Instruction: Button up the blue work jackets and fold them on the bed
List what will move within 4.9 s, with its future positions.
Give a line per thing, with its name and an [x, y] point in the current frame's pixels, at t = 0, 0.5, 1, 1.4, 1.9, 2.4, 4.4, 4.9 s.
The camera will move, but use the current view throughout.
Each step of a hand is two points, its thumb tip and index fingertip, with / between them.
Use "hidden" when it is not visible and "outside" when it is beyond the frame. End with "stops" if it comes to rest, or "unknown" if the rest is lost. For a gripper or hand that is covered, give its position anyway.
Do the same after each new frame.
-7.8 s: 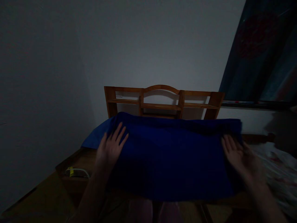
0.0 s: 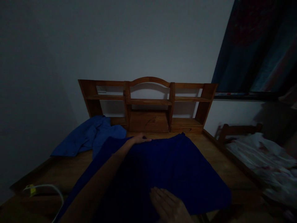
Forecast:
dark blue work jacket: [151, 175] [156, 174] [166, 154] [149, 172] [148, 168] hidden hidden [216, 192]
left hand: [150, 140]/[146, 140] [155, 139]/[153, 140] [119, 86]/[121, 92] [131, 116]/[129, 117] unknown
right hand: [159, 210]/[151, 197] [171, 211]/[164, 195] [237, 162]/[222, 142] [189, 143]/[184, 135] [184, 177]/[177, 188] unknown

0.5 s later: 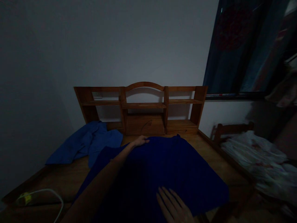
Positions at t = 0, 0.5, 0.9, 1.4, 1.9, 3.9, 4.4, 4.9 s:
dark blue work jacket: [152, 177] [158, 155] [145, 174] [144, 171] hidden hidden [202, 186] [210, 146]
left hand: [151, 142]/[148, 143] [111, 93]/[114, 98] [126, 120]/[124, 121] unknown
right hand: [166, 210]/[158, 196] [216, 157]/[203, 140] [180, 143]/[176, 136] [177, 177]/[172, 188] unknown

